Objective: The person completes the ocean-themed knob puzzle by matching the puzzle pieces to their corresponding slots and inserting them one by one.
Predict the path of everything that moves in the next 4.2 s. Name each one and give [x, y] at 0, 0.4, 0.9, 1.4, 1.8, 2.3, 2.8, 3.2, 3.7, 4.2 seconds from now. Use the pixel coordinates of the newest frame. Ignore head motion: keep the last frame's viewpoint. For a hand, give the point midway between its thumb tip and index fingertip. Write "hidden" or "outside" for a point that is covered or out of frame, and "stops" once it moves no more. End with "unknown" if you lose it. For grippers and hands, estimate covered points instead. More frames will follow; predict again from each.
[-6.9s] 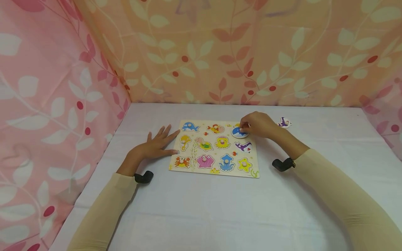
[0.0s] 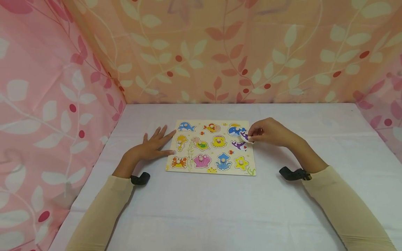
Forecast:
purple and white sea animal puzzle piece: [246, 137] [241, 143] stops
right hand: [248, 140] [243, 146] [240, 149] [239, 149] [239, 148] [240, 148] [240, 148] [240, 149] [246, 138] [265, 121]

